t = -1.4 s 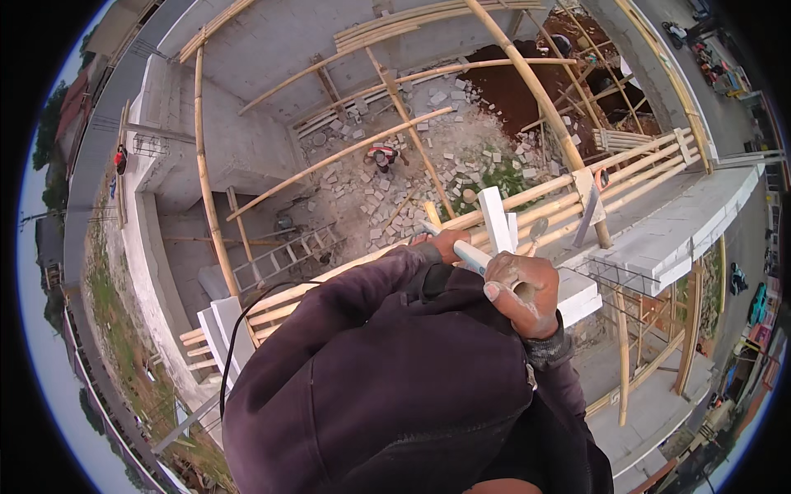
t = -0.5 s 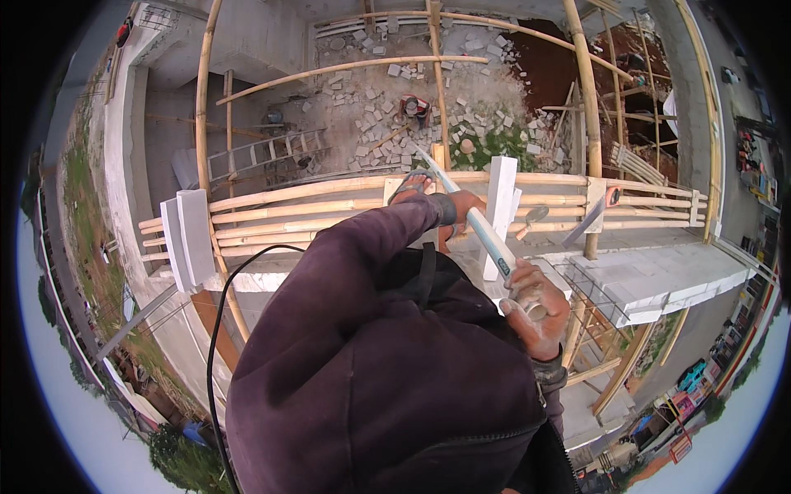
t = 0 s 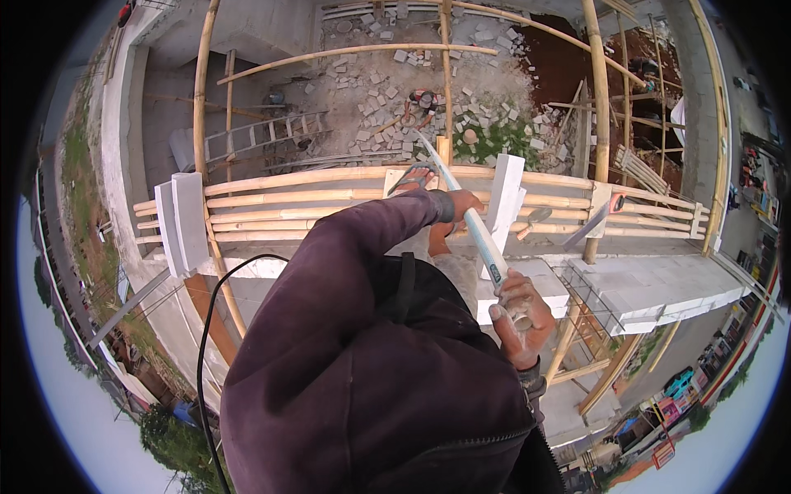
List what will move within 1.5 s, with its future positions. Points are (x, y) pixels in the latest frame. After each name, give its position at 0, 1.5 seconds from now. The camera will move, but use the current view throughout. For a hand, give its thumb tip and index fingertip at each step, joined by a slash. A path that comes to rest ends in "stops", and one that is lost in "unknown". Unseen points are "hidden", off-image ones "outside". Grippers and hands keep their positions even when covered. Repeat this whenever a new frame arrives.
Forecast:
long white PVC pipe: (478, 232) (430, 78)
left hand: (469, 221)/(469, 216) (511, 24)/(483, 9)
right hand: (491, 308)/(503, 315) (419, 108)/(435, 67)

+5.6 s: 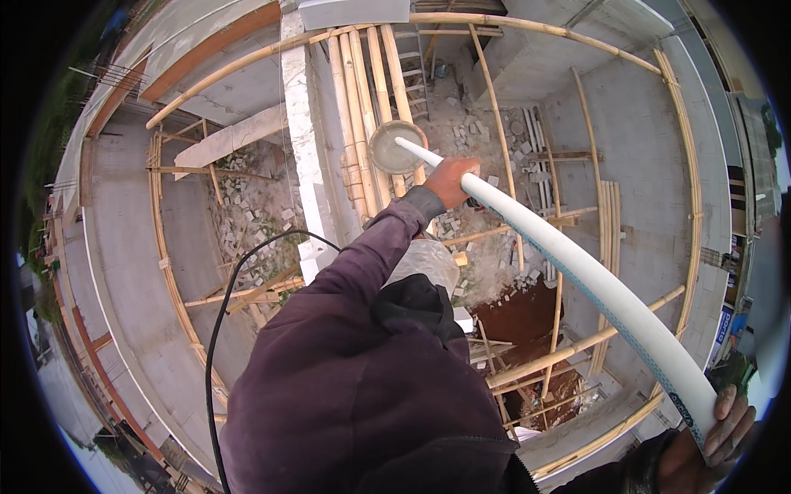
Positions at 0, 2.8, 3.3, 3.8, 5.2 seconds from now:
long white PVC pipe: (544, 237) (647, 203) (633, 168) (642, 212) (659, 345)
left hand: (477, 184)/(472, 177) (460, 198)/(473, 177) (459, 188)/(473, 166) (452, 177)/(454, 161) (375, 84)/(377, 73)

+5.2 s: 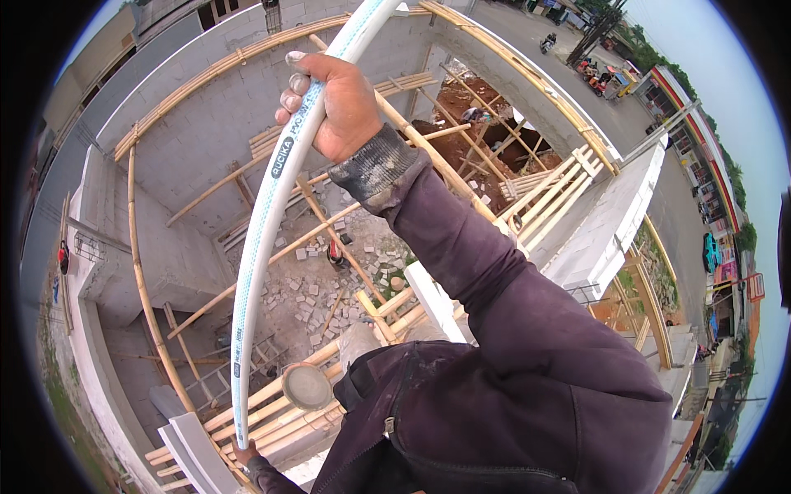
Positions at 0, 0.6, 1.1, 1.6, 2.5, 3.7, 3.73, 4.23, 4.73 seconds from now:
long white PVC pipe: (309, 111) (388, 273) (426, 161) (443, 144) (413, 194) (434, 190) (434, 191) (431, 212) (431, 212)
left hand: (251, 441)/(242, 442) outside (309, 412)/(300, 410) (387, 253)/(376, 253) (373, 264)/(365, 259) (406, 260)/(400, 252) (406, 261)/(401, 254) (365, 296)/(365, 292) (282, 386)/(276, 384)
right hand: (302, 58)/(303, 65) (404, 215)/(412, 218) (416, 177)/(413, 177) (478, 361)/(472, 364) (441, 371)/(441, 373) (438, 366)/(438, 368) (437, 366)/(437, 368) (442, 360)/(442, 362) (456, 329)/(456, 330)

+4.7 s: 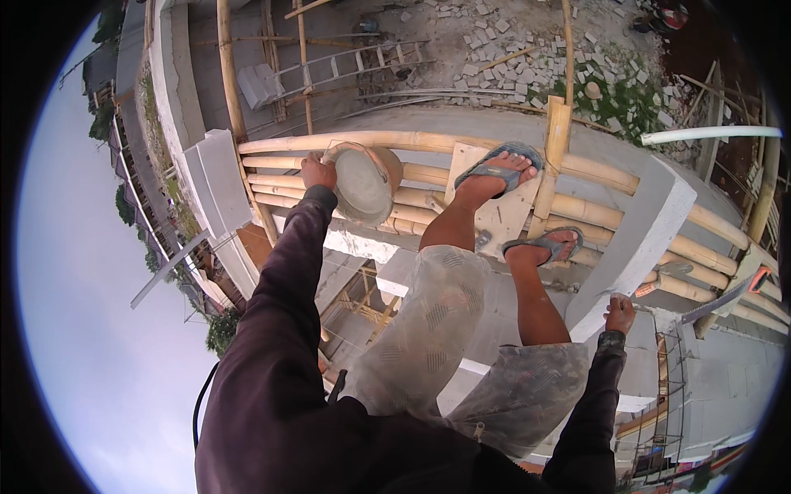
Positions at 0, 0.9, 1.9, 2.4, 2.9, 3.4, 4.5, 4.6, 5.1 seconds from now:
mortar bucket: (363, 183) (358, 177) (602, 245) (584, 301) (578, 274) (581, 243) (566, 208) (568, 211) (586, 240)
orange-handled trowel: (667, 272) (667, 272) (594, 341) (508, 367) (501, 371) (507, 389) (543, 373) (544, 374) (546, 378)
left hand: (328, 160)/(322, 152) (312, 192)/(296, 200) (566, 250)/(518, 247) (569, 328)/(545, 308) (565, 293)/(552, 275) (571, 254)/(562, 241) (540, 229)/(540, 221) (544, 229)/(547, 223) (576, 252)/(566, 245)
right hand: (614, 297)/(612, 296) (608, 310)/(607, 313) (561, 329)/(563, 327) (468, 350)/(471, 351) (456, 353)/(458, 352) (474, 358)/(471, 363) (518, 347)/(520, 361) (520, 348)/(521, 362) (524, 352)/(523, 365)

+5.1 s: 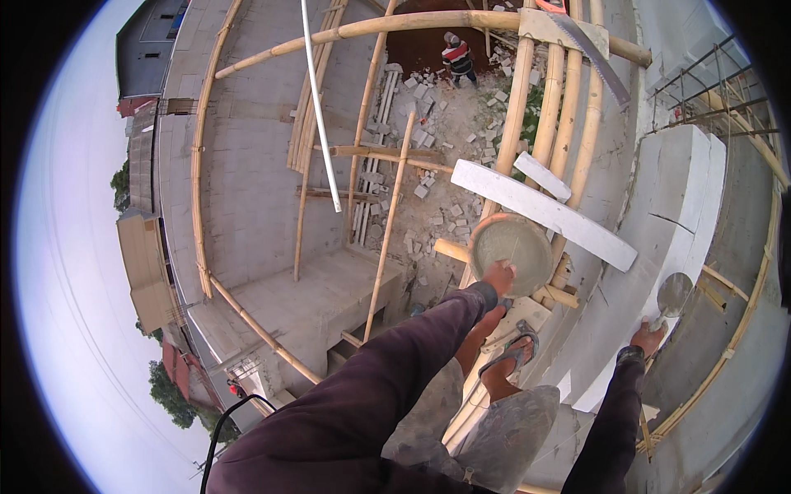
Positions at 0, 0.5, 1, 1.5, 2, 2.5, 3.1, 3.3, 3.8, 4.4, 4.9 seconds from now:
orange-handled trowel: (672, 298) (671, 295) (669, 291) (559, 284) (514, 266) (522, 274) (693, 266) (736, 211) (706, 218) (705, 245) (700, 260)
left hand: (514, 266)/(510, 272) (505, 264)/(506, 272) (506, 256)/(504, 266) (480, 234)/(483, 237) (478, 236)/(481, 239) (460, 315)/(462, 299) (473, 386)/(478, 372) (472, 379)/(477, 369) (476, 374)/(479, 367) (466, 379)/(470, 367) (468, 376)/(470, 365)
right hand: (647, 317)/(665, 319) (643, 315)/(662, 320) (638, 312)/(653, 316) (546, 314)/(557, 312) (505, 289)/(511, 292) (518, 304)/(520, 302) (676, 318)/(667, 316) (727, 241)/(719, 244) (696, 240)/(694, 250) (673, 276)/(679, 279) (663, 289)/(672, 291)

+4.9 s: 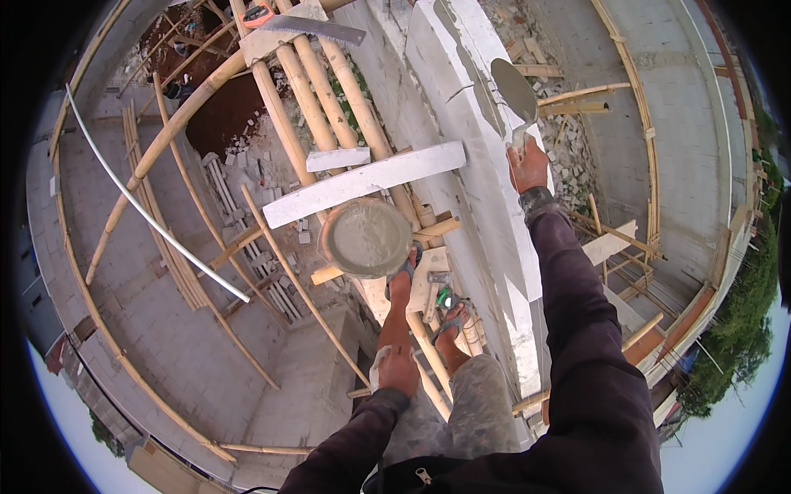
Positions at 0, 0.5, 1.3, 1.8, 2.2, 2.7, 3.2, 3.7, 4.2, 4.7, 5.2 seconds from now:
orange-handled trowel: (514, 95) (519, 157) (567, 143) (388, 257) (397, 263) stops
large white concrete block: (365, 180) (365, 180) (365, 180) (365, 180) (365, 180) (357, 178) (322, 177) (564, 194) (627, 210) (523, 100) (505, 93)
left hand: (412, 358)/(407, 348) (412, 360)/(410, 353) (417, 364)/(415, 354) (423, 366)/(420, 357) (424, 366)/(422, 356) (424, 361)/(421, 352) (431, 352)/(418, 344) (419, 342)/(417, 339) (409, 344)/(407, 337) (405, 351)/(404, 345) (408, 351)/(406, 344)
right hand: (506, 148)/(518, 141) (515, 203)/(527, 196) (532, 200)/(544, 201) (418, 280)/(415, 268) (400, 201)/(389, 172) (400, 176)/(365, 157) (340, 184)/(304, 157) (670, 341)/(707, 204) (652, 219)/(661, 164) (539, 118)/(553, 76) (515, 118)/(531, 82)

